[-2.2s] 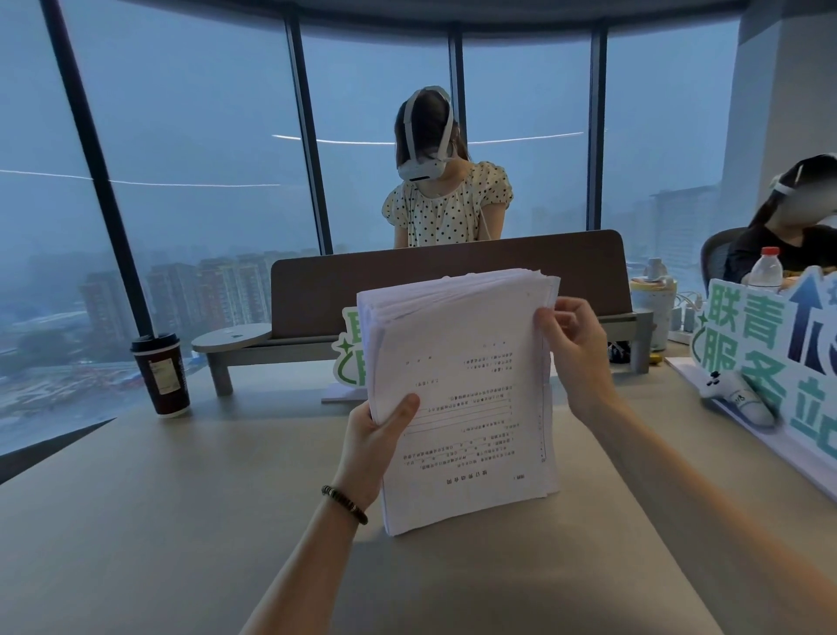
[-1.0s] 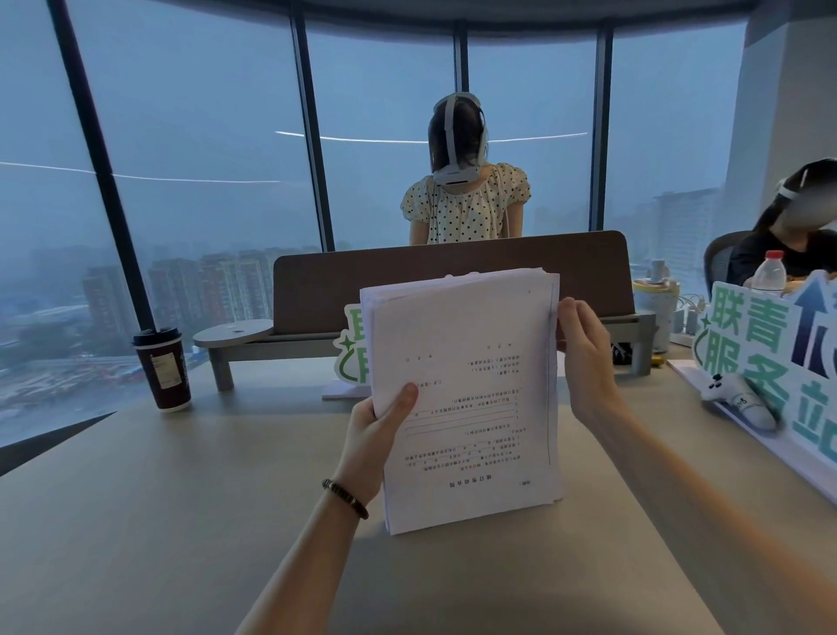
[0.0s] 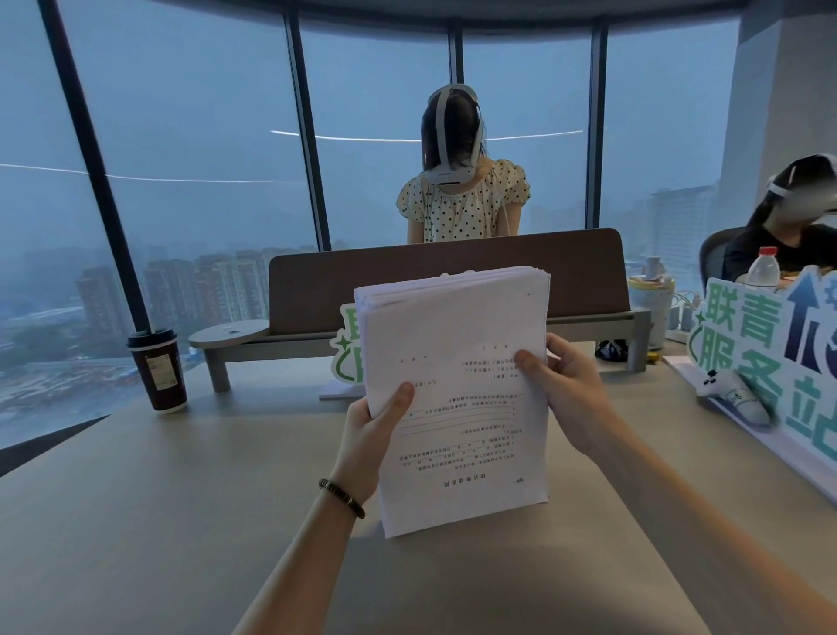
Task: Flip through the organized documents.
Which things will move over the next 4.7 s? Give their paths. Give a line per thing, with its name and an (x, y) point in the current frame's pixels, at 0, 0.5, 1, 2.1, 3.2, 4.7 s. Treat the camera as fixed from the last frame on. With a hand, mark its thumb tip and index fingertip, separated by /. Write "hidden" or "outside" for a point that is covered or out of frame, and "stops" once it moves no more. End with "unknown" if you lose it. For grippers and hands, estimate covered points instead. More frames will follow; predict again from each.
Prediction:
stack of white printed documents: (456, 399) (458, 400) (451, 386) (470, 368) (441, 398) (467, 382)
left hand: (412, 389)/(421, 386) (410, 390)/(420, 390) (405, 376)/(413, 390) (399, 365)/(427, 361) (377, 399)/(381, 391) (380, 360)/(403, 357)
right hand: (520, 353)/(515, 344) (496, 363)/(498, 359) (479, 369)/(510, 359) (509, 374)/(503, 376) (520, 378)/(519, 371) (530, 369)/(531, 371)

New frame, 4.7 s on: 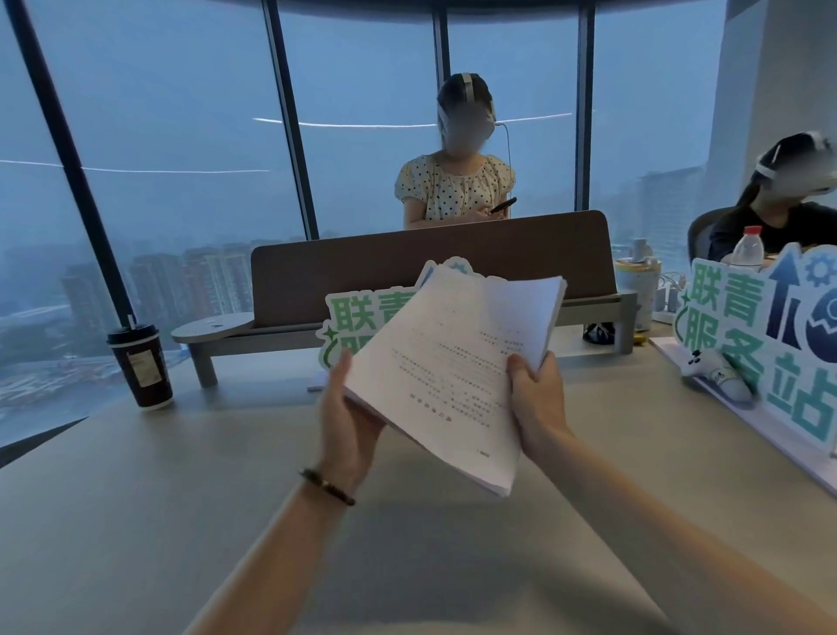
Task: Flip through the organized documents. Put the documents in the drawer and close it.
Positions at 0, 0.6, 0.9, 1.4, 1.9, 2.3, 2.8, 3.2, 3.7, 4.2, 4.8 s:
stack of white printed documents: (451, 369) (436, 371) (435, 379) (435, 379) (422, 404) (386, 376) (347, 370) (293, 397) (154, 468) outside outside
left hand: (361, 350)/(386, 346) (392, 395)/(402, 384) (400, 407)/(406, 402) (401, 404)/(402, 401) (382, 400)/(390, 412) (270, 362)/(340, 369) (312, 391)/(317, 380) (243, 428)/(239, 414) (42, 517)/(51, 503) outside unknown
right hand: (515, 354)/(516, 356) (488, 342)/(487, 335) (470, 363)/(473, 348) (470, 378)/(470, 382) (462, 369)/(453, 377) (428, 366)/(419, 371) (389, 359)/(378, 370) (343, 368)/(339, 374) (274, 376)/(265, 404) (98, 510)/(90, 506) outside

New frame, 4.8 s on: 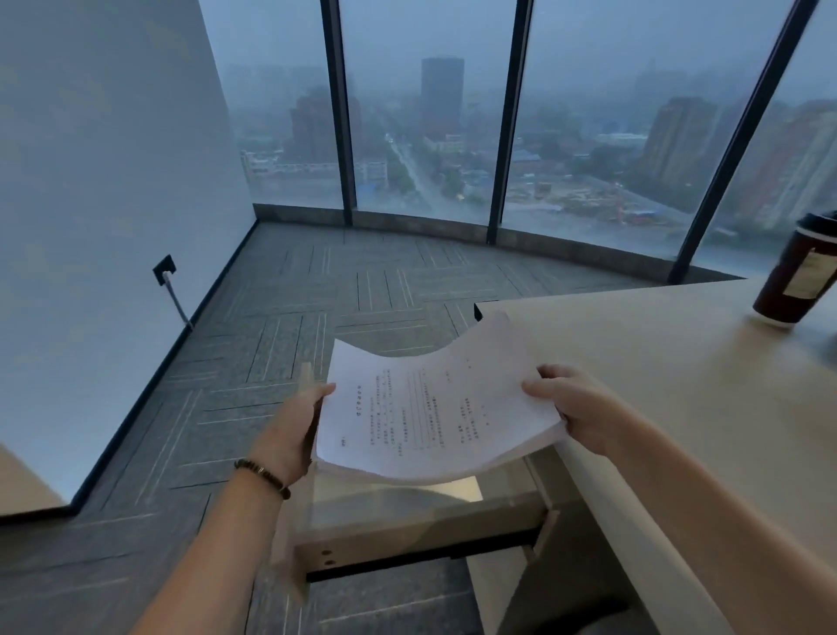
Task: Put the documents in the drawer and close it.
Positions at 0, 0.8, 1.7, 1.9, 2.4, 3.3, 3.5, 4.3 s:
stack of white printed documents: (432, 408) (404, 454) (405, 463) (404, 463) (404, 463) (404, 463) (404, 463) hidden
light wooden drawer: (412, 491) (412, 491) (412, 491) (412, 491) (411, 463) (474, 456) (486, 456) (506, 438)
left hand: (333, 384)/(356, 395) (336, 442)/(344, 433) (350, 422)/(345, 413) (308, 403)/(316, 396) (305, 446)/(309, 428) (414, 423)/(417, 429) (442, 420)/(446, 429) (490, 412)/(491, 421)
right hand: (525, 387)/(517, 388) (464, 436)/(463, 432) (453, 423)/(471, 419) (446, 393)/(462, 383) (519, 356)/(519, 353) (519, 354)/(519, 356) (521, 352)/(519, 348) (520, 352)/(514, 336)

